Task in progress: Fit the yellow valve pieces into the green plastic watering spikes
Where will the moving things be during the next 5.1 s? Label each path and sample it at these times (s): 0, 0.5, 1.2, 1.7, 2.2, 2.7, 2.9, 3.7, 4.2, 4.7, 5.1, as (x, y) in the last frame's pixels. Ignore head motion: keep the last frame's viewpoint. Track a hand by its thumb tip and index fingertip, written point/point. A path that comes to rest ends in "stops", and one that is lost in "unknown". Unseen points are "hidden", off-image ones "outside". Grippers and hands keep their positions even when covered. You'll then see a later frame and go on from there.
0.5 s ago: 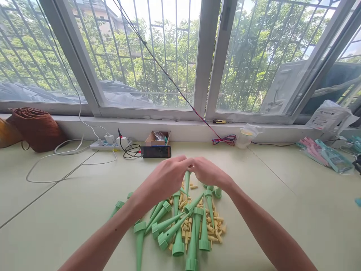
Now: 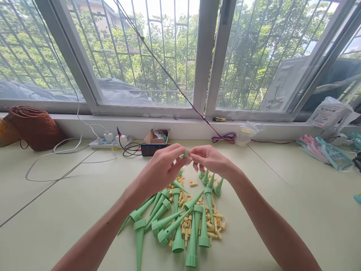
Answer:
green plastic watering spike: (184, 155) (175, 153) (177, 154) (177, 153) (171, 153) (180, 154) (176, 154) (176, 154) (177, 155) (179, 156) (180, 156)
yellow valve piece: (193, 184) hidden hidden (179, 175) (190, 171) (188, 162) (188, 159) (188, 156) (189, 157) (188, 160) (191, 160)
left hand: (189, 158)/(190, 163) (182, 143)/(182, 152) (182, 144)/(186, 150) (182, 142)/(183, 147) (185, 143)/(176, 149) (188, 151)/(187, 155) (188, 148)/(179, 154) (187, 146)/(179, 154) (187, 148)/(180, 154) (190, 151)/(184, 155) (189, 152)/(186, 156)
right hand: (187, 155)/(188, 163) (196, 182)/(191, 184) (190, 185)/(189, 186) (190, 182)/(184, 184) (190, 173)/(191, 172) (187, 161)/(192, 160) (190, 155)/(195, 156) (190, 156)/(192, 158) (190, 158)/(192, 161) (193, 157)/(196, 165) (193, 153)/(200, 168)

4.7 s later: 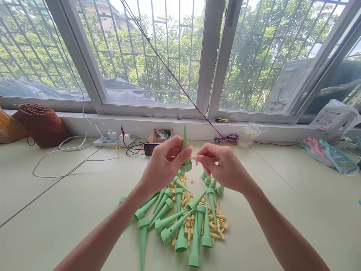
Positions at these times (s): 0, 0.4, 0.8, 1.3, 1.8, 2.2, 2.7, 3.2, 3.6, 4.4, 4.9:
left hand: (195, 150)/(189, 154) (194, 151)/(191, 155) (191, 147)/(187, 151) (195, 155)/(193, 155) (191, 147)/(187, 151) (194, 154)/(191, 154) (190, 145)/(186, 150) (196, 151)/(192, 152) (197, 157)/(195, 157) (194, 149)/(190, 151) (195, 157)/(199, 153)
right hand: (198, 156)/(201, 164) (198, 153)/(205, 168) (193, 154)/(199, 165) (198, 150)/(205, 168) (192, 159)/(189, 157) (194, 155)/(201, 171) (189, 162)/(190, 159) (192, 155)/(200, 164) (195, 152)/(205, 165) (196, 156)/(195, 163) (198, 150)/(207, 167)

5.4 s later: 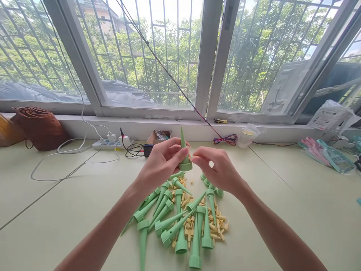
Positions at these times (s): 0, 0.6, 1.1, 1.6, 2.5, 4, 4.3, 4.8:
green plastic watering spike: (184, 154) (192, 155) (188, 153) (187, 156) (187, 154) (192, 155) stops
yellow valve piece: (191, 158) (198, 157) (193, 156) (193, 157) (191, 157) (193, 162) (195, 164) (196, 164)
left hand: (195, 150)/(188, 155) (197, 161)/(199, 154) (193, 153)/(194, 150) (196, 152)/(190, 157) (193, 151)/(191, 156) (195, 154)/(199, 156) (197, 155)/(199, 161) (199, 156)/(199, 162)
right hand: (192, 158)/(199, 168) (198, 150)/(208, 169) (195, 152)/(200, 166) (194, 158)/(204, 171) (192, 162)/(205, 173) (191, 167)/(204, 177) (194, 168)/(206, 179) (195, 168)/(206, 179)

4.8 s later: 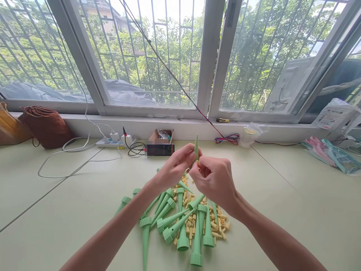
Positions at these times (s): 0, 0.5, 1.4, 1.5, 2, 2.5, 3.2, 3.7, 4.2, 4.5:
green plastic watering spike: (196, 154) (196, 153) (189, 152) (189, 152) (188, 154) (186, 154) (163, 170) (169, 181) (170, 177) (175, 182)
yellow valve piece: (198, 163) (198, 162) (191, 156) (191, 157) (196, 157) (193, 159) (169, 173) hidden hidden hidden
small yellow valve knob: (193, 182) (193, 182) (193, 182) (193, 182) (193, 182) (192, 176) (190, 168) (176, 180) (194, 190) (193, 191)
left hand: (201, 154)/(201, 161) (200, 154)/(200, 161) (191, 146)/(196, 147) (191, 146)/(196, 147) (195, 148)/(193, 150) (194, 147)/(191, 151) (167, 164)/(164, 166) (172, 173)/(171, 176) (172, 175)/(172, 174) (177, 178)/(177, 177)
right hand: (197, 167)/(208, 178) (197, 166)/(209, 179) (201, 149)/(208, 168) (201, 149)/(207, 167) (195, 172)/(197, 178) (193, 181)/(190, 182) (184, 168)/(185, 172) (182, 172)/(184, 181) (199, 189)/(196, 191) (199, 191)/(195, 188)

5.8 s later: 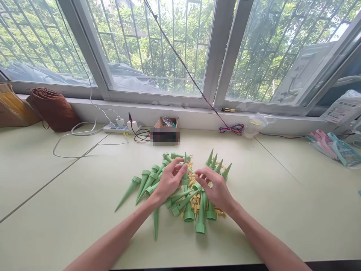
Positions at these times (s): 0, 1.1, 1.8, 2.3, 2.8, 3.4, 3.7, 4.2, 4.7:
left hand: (189, 165)/(188, 164) (196, 175)/(196, 164) (193, 176)/(195, 169) (193, 176)/(196, 168) (193, 176)/(196, 168) (194, 176)/(196, 169) stops
right hand: (198, 177)/(193, 176) (199, 175)/(197, 175) (199, 175)/(199, 180) (198, 177)/(197, 176) (197, 177)/(197, 175) (197, 177)/(197, 176) (198, 175)/(198, 181) stops

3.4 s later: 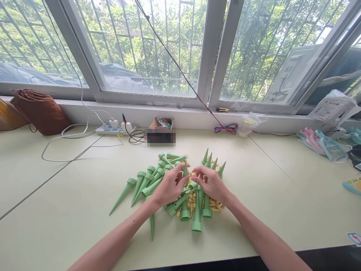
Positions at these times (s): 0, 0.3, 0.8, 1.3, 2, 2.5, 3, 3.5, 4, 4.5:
green plastic watering spike: (185, 172) (185, 173) (185, 173) (185, 173) (186, 173) (184, 175) (185, 178) (185, 178) stops
left hand: (190, 176)/(192, 169) (189, 177)/(191, 169) (190, 177)/(192, 169) (190, 178)/(191, 171) (189, 178)/(191, 172) (189, 178)/(191, 178) (188, 178)/(192, 180) stops
right hand: (193, 177)/(192, 175) (194, 175)/(194, 180) (193, 176)/(194, 182) (193, 177)/(194, 182) (194, 175)/(201, 186) (194, 176)/(195, 177) (194, 177)/(196, 181) (193, 177)/(192, 177) (194, 177)/(194, 179) (194, 177)/(195, 182)

